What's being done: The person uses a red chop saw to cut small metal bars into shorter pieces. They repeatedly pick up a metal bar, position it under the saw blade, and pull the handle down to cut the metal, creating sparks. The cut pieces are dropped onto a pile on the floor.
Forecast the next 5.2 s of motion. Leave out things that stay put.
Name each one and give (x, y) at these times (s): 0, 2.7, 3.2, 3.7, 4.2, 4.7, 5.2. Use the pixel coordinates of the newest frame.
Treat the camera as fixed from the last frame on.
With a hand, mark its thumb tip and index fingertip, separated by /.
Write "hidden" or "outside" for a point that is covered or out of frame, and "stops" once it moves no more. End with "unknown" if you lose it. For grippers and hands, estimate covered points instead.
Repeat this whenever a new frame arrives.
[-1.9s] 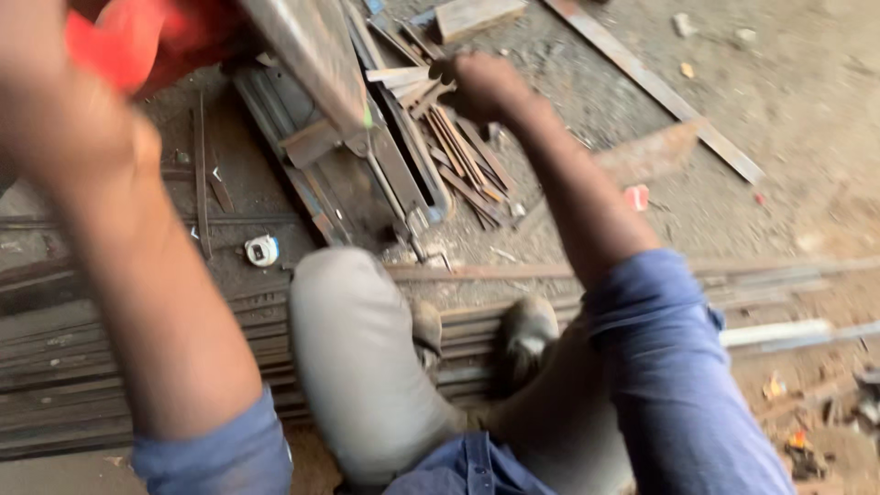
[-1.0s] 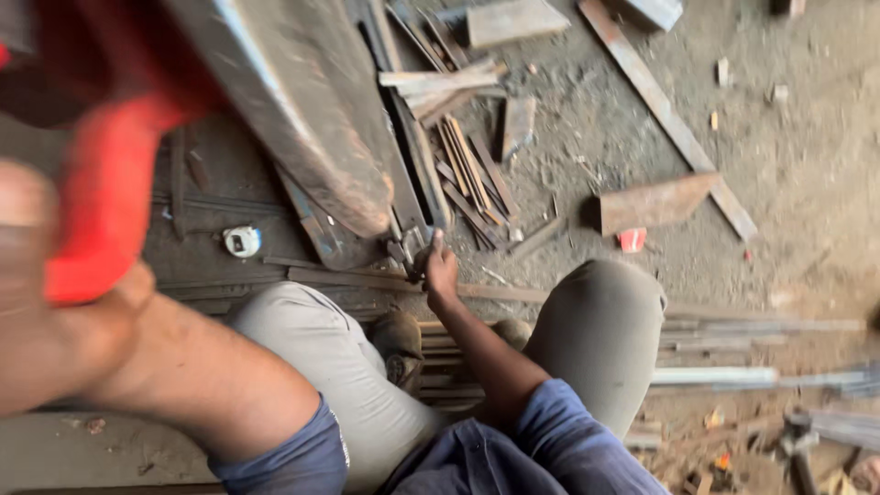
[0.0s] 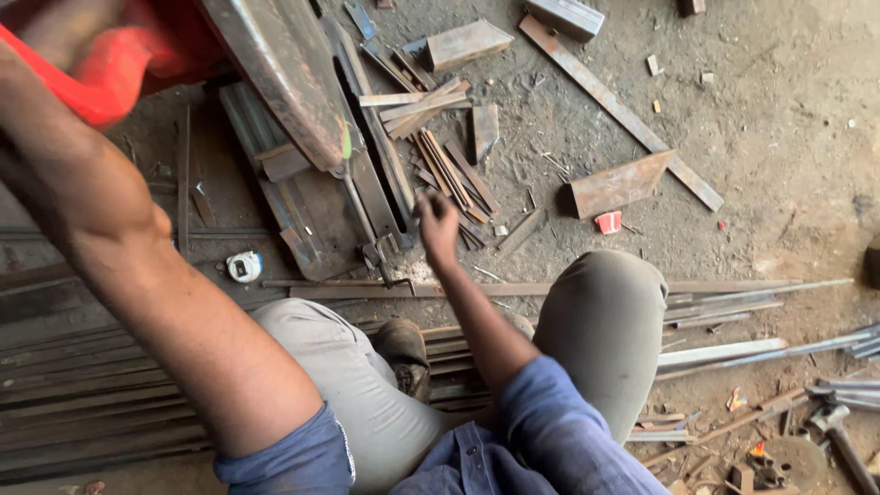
red chop saw: (268, 83) hidden (235, 67) (246, 93) (249, 90) (246, 92) (241, 92)
short grey flat metal bar: (424, 106) hidden (389, 108) (389, 114) (393, 110) (381, 167) (374, 155)
right hand: (419, 194)/(414, 202) (371, 138)/(370, 129) (390, 121)/(377, 109) (372, 119)/(363, 119) (365, 114)/(361, 116) (362, 173)/(351, 159) (371, 154)/(361, 151)

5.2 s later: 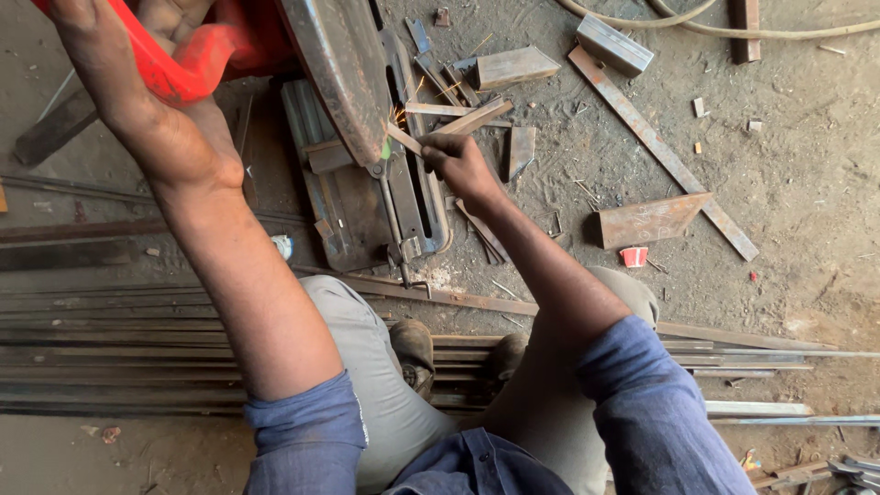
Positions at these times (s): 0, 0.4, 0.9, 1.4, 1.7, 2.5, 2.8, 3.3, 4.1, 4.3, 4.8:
red chop saw: (319, 80) (319, 70) (320, 63) (328, 72) (326, 74) (323, 52) (310, 45) (294, 8) (296, 19) (310, 51) (320, 74)
short grey flat metal bar: (429, 154) (463, 128) (459, 108) (450, 97) (450, 103) (450, 131) (575, 139) (591, 168) stops
short grey flat metal bar: (440, 109) (440, 109) (440, 109) (440, 109) (440, 109) (440, 109) (440, 109) (432, 86) (455, 51) (443, 109) (445, 110)
left hand: (102, 36)/outside (78, 42)/outside (77, 35)/outside (78, 30)/outside (81, 40)/outside (98, 52)/outside (154, 65)/(172, 39) (157, 52)/(184, 55) (172, 33)/outside (168, 33)/outside (157, 37)/outside
right hand: (425, 152)/(415, 147) (441, 127)/(427, 123) (467, 97)/(467, 96) (453, 99)/(447, 87) (458, 104)/(446, 98) (464, 130)/(455, 131) (559, 135)/(564, 132) (457, 118)/(453, 91) (463, 74)/(453, 62) (445, 115)/(426, 109) (448, 111)/(414, 115)

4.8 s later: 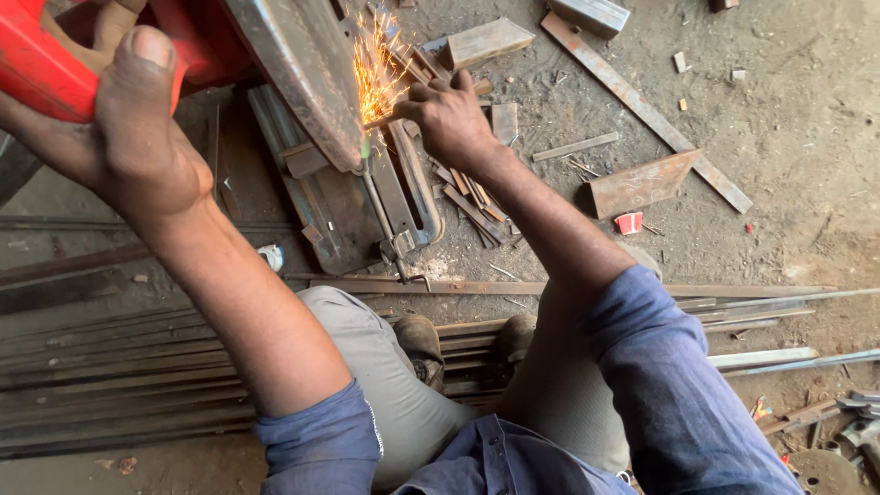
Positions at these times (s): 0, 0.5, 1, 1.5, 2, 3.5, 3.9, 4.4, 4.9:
red chop saw: (291, 85) (291, 93) (292, 91) (291, 90) (286, 90) (302, 81) (295, 67) (236, 10) outside
short grey flat metal bar: (426, 106) (413, 153) (402, 168) (411, 173) (436, 96) (554, 128) (598, 155) stops
short rusty flat metal bar: hidden hidden hidden hidden hidden hidden hidden (444, 98) (437, 73)
left hand: (110, 66)/outside (101, 68)/(2, 3) (100, 67)/outside (105, 69)/(2, 11) (112, 67)/(3, 14) (135, 28)/(161, 27) (131, 42)/(152, 15) (140, 44)/(132, 41) (150, 61)/(130, 77)
right hand: (428, 105)/(393, 113) (397, 155)/(385, 145) (393, 181)/(382, 145) (402, 160)/(387, 169) (443, 87)/(430, 85) (547, 136)/(549, 127) (497, 116)/(496, 92) (444, 111)/(427, 92) (438, 78)/(428, 67)

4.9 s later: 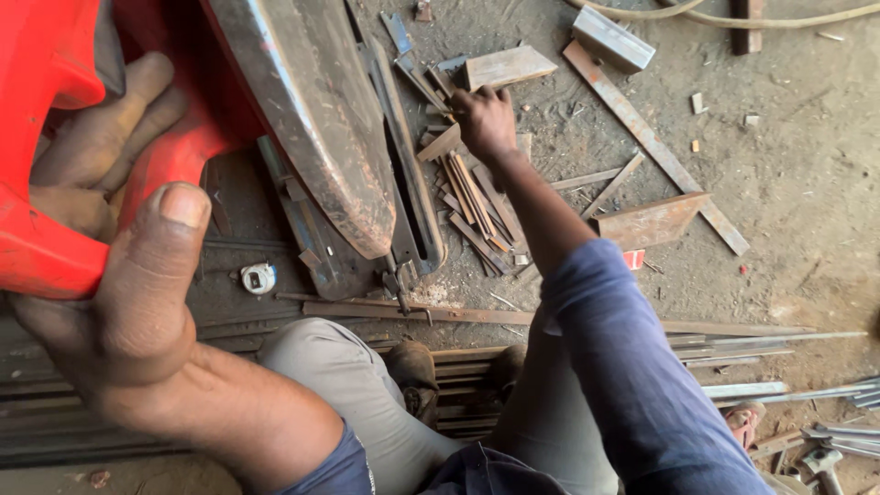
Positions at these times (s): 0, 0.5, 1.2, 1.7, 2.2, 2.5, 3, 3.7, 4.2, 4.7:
red chop saw: (282, 124) (306, 174) (325, 230) (319, 230) (318, 232) (319, 230) (318, 192) (318, 200) (330, 193) hidden
short rusty flat metal bar: (461, 107) (456, 153) (451, 184) (434, 229) (422, 234) (460, 179) (460, 161) (445, 180) (457, 191) (611, 187)
left hand: (185, 222)/(158, 223) (207, 244)/(130, 177) (198, 232)/(188, 148) (201, 211)/(155, 230) (190, 228)/(178, 201) (198, 227)/(177, 180) (207, 207)/(67, 113) (208, 207)/(81, 117) (199, 200)/(156, 129) unknown
right hand: (461, 113)/(452, 99) (453, 155)/(440, 146) (428, 175)/(419, 177) (415, 224)/(402, 203) (412, 214)/(401, 226) (452, 180)/(436, 170) (475, 146)/(463, 143) (448, 173)/(446, 167) (469, 180)/(466, 177) (582, 182)/(600, 167)

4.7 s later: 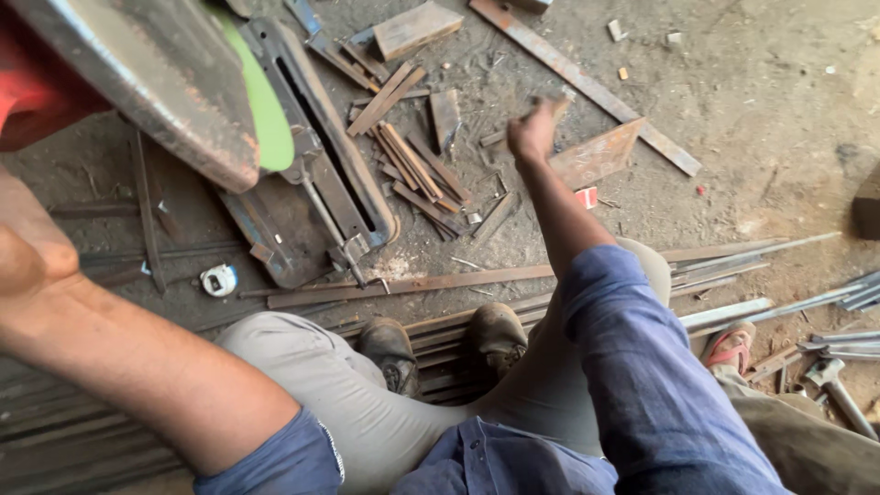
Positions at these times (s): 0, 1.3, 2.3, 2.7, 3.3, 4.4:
red chop saw: hidden (145, 126) (147, 143) (154, 140) (155, 133) (161, 135)
short rusty flat metal bar: (543, 121) (537, 150) stops
short rusty flat metal bar: hidden (352, 152) (339, 192) (359, 138) (343, 132) (348, 126)
right hand: (512, 121)/(527, 103) (370, 156)/(358, 143) (350, 180)/(337, 168) (375, 115)/(373, 116) (361, 118)/(352, 119) (358, 118)/(347, 113)

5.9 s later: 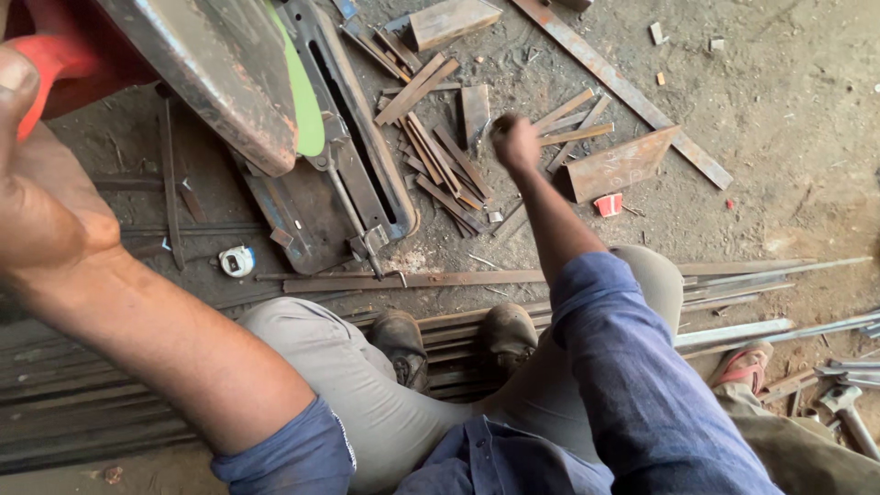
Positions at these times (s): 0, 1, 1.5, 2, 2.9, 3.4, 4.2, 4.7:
red chop saw: hidden (199, 96) (202, 109) (212, 105) (193, 105) (202, 99) (201, 103) (181, 95)
short rusty flat metal bar: hidden (412, 121) (381, 178) (385, 133) (380, 138) (400, 77) (390, 102) (373, 135)
right hand: (501, 129)/(501, 122) (425, 134)/(413, 122) (368, 194)/(355, 157) (390, 136)/(372, 127) (395, 131)/(352, 122) (419, 67)/(412, 68) (397, 93)/(392, 98) (391, 131)/(384, 136)

